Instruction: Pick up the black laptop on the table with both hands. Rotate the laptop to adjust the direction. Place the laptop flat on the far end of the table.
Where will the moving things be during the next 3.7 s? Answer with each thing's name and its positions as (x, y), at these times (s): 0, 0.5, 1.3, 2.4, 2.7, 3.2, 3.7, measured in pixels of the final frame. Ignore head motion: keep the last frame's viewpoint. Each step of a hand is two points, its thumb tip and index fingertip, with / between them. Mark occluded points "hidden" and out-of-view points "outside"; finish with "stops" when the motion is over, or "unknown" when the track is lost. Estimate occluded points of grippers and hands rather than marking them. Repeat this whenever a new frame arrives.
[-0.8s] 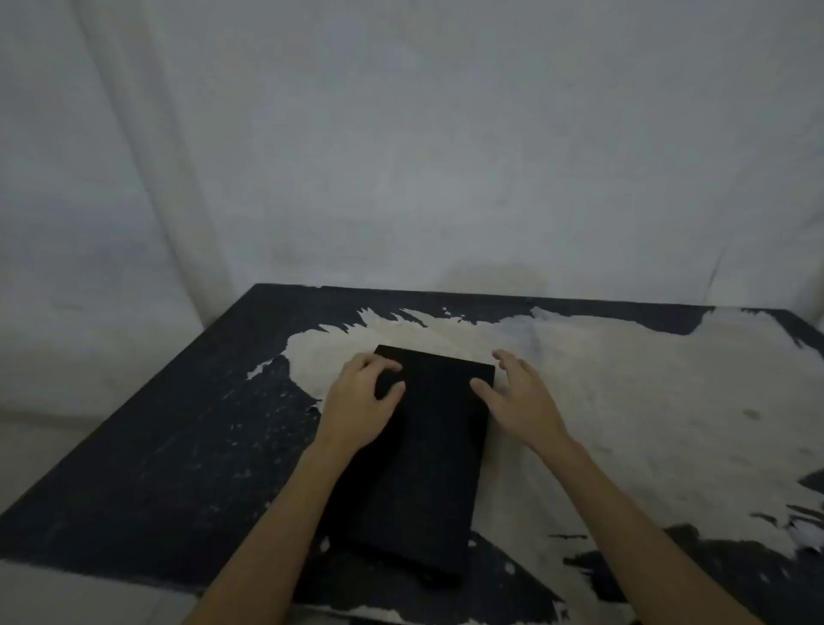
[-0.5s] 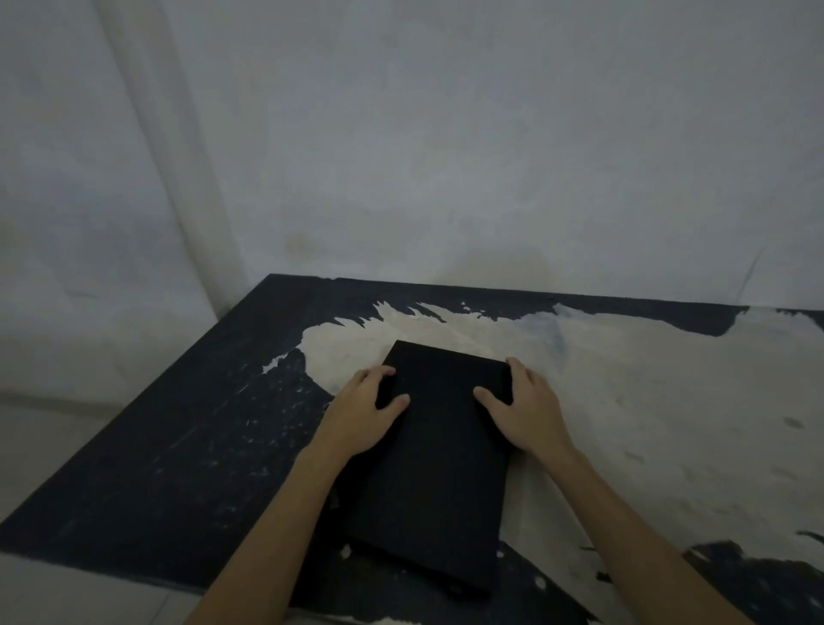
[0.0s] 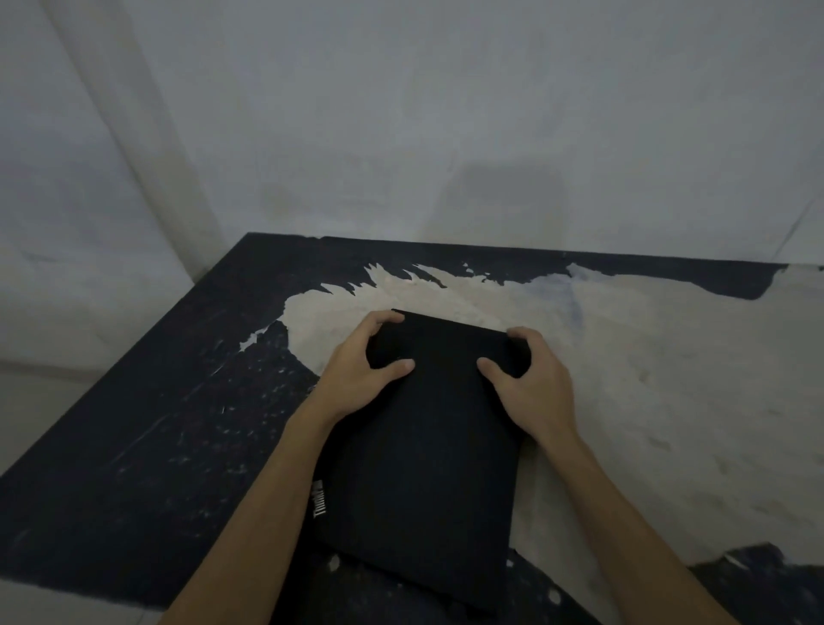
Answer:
black ThinkPad laptop: (427, 451) (427, 436) (483, 375) (558, 396) (544, 329) (538, 339) (529, 308)
left hand: (410, 362)/(403, 320) (391, 316)/(402, 316) (382, 286)/(387, 282) (433, 283)/(456, 306) (403, 265)/(426, 277) (430, 293)/(435, 295) (444, 276)/(439, 274)
right hand: (482, 359)/(507, 331) (506, 331)/(515, 304) (524, 294)/(531, 307) (558, 263)/(574, 290) (615, 275)/(655, 233) (613, 311)/(645, 283) (590, 284)/(616, 275)

